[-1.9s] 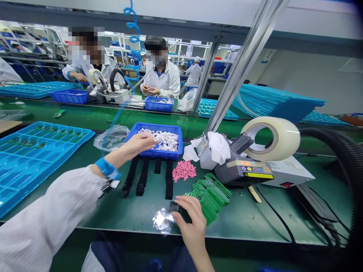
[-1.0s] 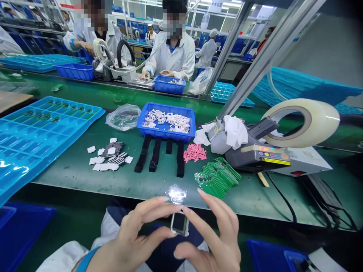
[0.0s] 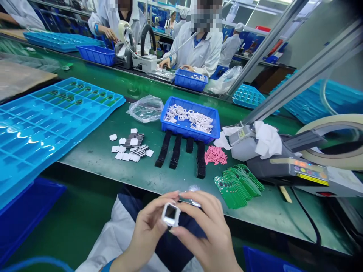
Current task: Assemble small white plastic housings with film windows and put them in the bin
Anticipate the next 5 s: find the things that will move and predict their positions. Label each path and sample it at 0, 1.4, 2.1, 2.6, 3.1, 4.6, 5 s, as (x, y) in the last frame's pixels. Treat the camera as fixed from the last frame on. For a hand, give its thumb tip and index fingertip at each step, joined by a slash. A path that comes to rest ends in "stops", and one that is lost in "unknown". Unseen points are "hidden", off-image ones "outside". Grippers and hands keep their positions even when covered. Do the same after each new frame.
white plastic housing frame: (171, 215) (156, 246) (157, 228) (199, 247) (268, 268) outside (237, 269)
dark glass window panel: (171, 213) (156, 245) (156, 228) (199, 244) (267, 266) outside (237, 268)
white square backing sheet: hidden (163, 216) (167, 210) (207, 232) outside outside outside
left hand: (164, 216)/(171, 200) (147, 252)/(166, 234) (147, 226)/(164, 221) (191, 237)/(206, 242) (262, 254)/(278, 264) outside/(254, 251) outside/(227, 246)
right hand: (175, 220)/(177, 204) (173, 209)/(162, 205) (201, 209)/(199, 215) (217, 225)/(205, 228) outside outside outside

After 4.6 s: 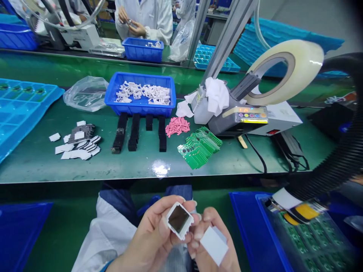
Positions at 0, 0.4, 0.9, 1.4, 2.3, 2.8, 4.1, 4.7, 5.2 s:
white plastic housing frame: (179, 220) (150, 222) (139, 216) (139, 204) (143, 206) (148, 207) (135, 201) (141, 202) (162, 159)
dark glass window panel: (179, 218) (150, 221) (136, 215) hidden hidden hidden hidden hidden hidden
white square backing sheet: (214, 244) (188, 225) (154, 217) (142, 204) (146, 206) (149, 207) (136, 200) (141, 201) (162, 158)
pink rubber strip: hidden hidden hidden hidden hidden hidden (176, 142) (166, 200) (182, 130)
left hand: (168, 221)/(177, 199) (141, 234)/(149, 205) (133, 227)/(138, 200) (130, 211)/(137, 190) (134, 214)/(140, 194) (140, 213)/(145, 195) (127, 197)/(140, 187) (133, 197)/(147, 189) (156, 155)/(163, 153)
right hand: (226, 255)/(199, 224) (198, 234)/(184, 218) (159, 229)/(155, 221) (149, 212)/(146, 209) (151, 215)/(150, 210) (153, 214)/(150, 210) (177, 141)/(174, 143) (165, 187)/(158, 195) (181, 128)/(182, 131)

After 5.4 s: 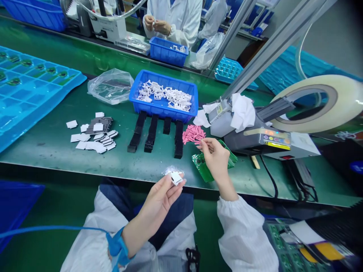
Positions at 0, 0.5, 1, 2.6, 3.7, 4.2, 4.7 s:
white plastic housing frame: (176, 178) (177, 202) (180, 224) (186, 231) (267, 241) (268, 246) (231, 226)
dark glass window panel: hidden hidden hidden hidden (267, 241) (268, 246) (231, 226)
white square backing sheet: (176, 178) (177, 201) (181, 222) (186, 230) hidden hidden hidden
pink rubber strip: (198, 142) (190, 214) (194, 231) (195, 236) hidden hidden hidden
piece of clear tape: hidden hidden hidden hidden hidden (275, 155) (336, 251)
left hand: (171, 176)/(178, 173) (171, 193)/(181, 191) (175, 211)/(190, 210) (179, 232)/(188, 217) (267, 232)/(272, 242) (266, 236)/(273, 246) (222, 218)/(235, 219)
right hand: (202, 142)/(200, 143) (206, 206)/(208, 213) (216, 227)/(209, 240) (190, 241)/(203, 220) (339, 195)/(318, 186) (285, 157)/(279, 158) outside

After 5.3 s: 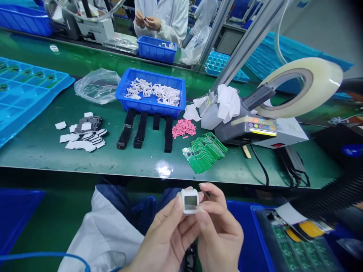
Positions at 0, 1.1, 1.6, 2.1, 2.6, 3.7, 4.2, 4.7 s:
white plastic housing frame: (190, 201) (192, 207) (192, 207) (164, 208) (166, 211) (176, 229) stops
dark glass window panel: (191, 200) (192, 208) hidden hidden hidden hidden hidden hidden
white square backing sheet: hidden hidden (192, 206) (164, 207) (167, 212) hidden hidden hidden
green circuit board: hidden hidden hidden (194, 161) (188, 167) (175, 219) (177, 218) (179, 218)
left hand: (188, 194)/(195, 192) (186, 203)/(195, 201) (178, 198)/(187, 192) (168, 204)/(170, 196) (169, 212)/(172, 200) (185, 236)/(190, 220) (187, 234)/(192, 217) (181, 232)/(192, 212)
right hand: (195, 209)/(195, 213) (191, 208)/(193, 193) (195, 207)/(187, 208) (195, 169)/(201, 167) (204, 174)/(203, 173) (178, 190)/(169, 190) (180, 188)/(172, 188) (180, 190)/(172, 191)

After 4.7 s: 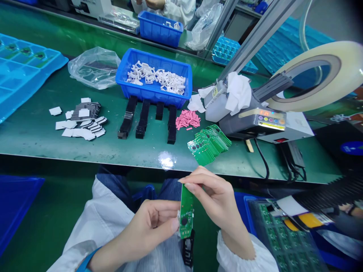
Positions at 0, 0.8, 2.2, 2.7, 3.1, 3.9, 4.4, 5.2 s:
white plastic housing frame: (183, 221) (151, 170) hidden hidden hidden hidden hidden hidden
green circuit board: (187, 210) (148, 162) hidden hidden hidden hidden hidden hidden
dark glass window panel: hidden hidden (172, 140) (175, 150) (164, 217) (165, 218) (139, 184) (149, 213)
clear protective film: hidden hidden hidden hidden (179, 208) (170, 211) (166, 158) hidden
left hand: (188, 223)/(198, 203) (152, 164)/(153, 165) (128, 81)/(131, 80) unknown
right hand: (187, 182)/(179, 183) (186, 154)/(181, 152) (175, 141)/(178, 142) (178, 148)/(179, 156) (172, 211)/(174, 217) (178, 209)/(176, 219) (168, 158)/(166, 155) (146, 229)/(156, 214)

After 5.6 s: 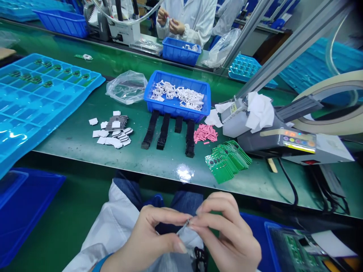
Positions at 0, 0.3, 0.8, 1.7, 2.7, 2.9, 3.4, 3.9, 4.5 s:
dark glass window panel: (183, 228) (186, 230) (183, 225) (181, 217) (194, 161) (196, 162) (189, 188) (187, 197) (179, 198)
white plastic housing frame: hidden hidden hidden hidden (188, 94) (194, 154) (188, 189) (188, 198) (179, 199)
left hand: (191, 252)/(190, 220) (195, 253)/(196, 222) (192, 244)/(188, 214) (180, 209)/(191, 188) (187, 99)/(185, 103) (192, 156)/(192, 150) (178, 193)/(195, 171) (175, 203)/(193, 182) (173, 206)/(177, 174)
right hand: (196, 215)/(193, 224) (198, 216)/(195, 225) (197, 220)/(191, 229) (189, 231)/(179, 207) (196, 164)/(195, 160) (200, 164)/(199, 160) (193, 194)/(194, 184) (193, 206)/(193, 192) (186, 207)/(183, 189)

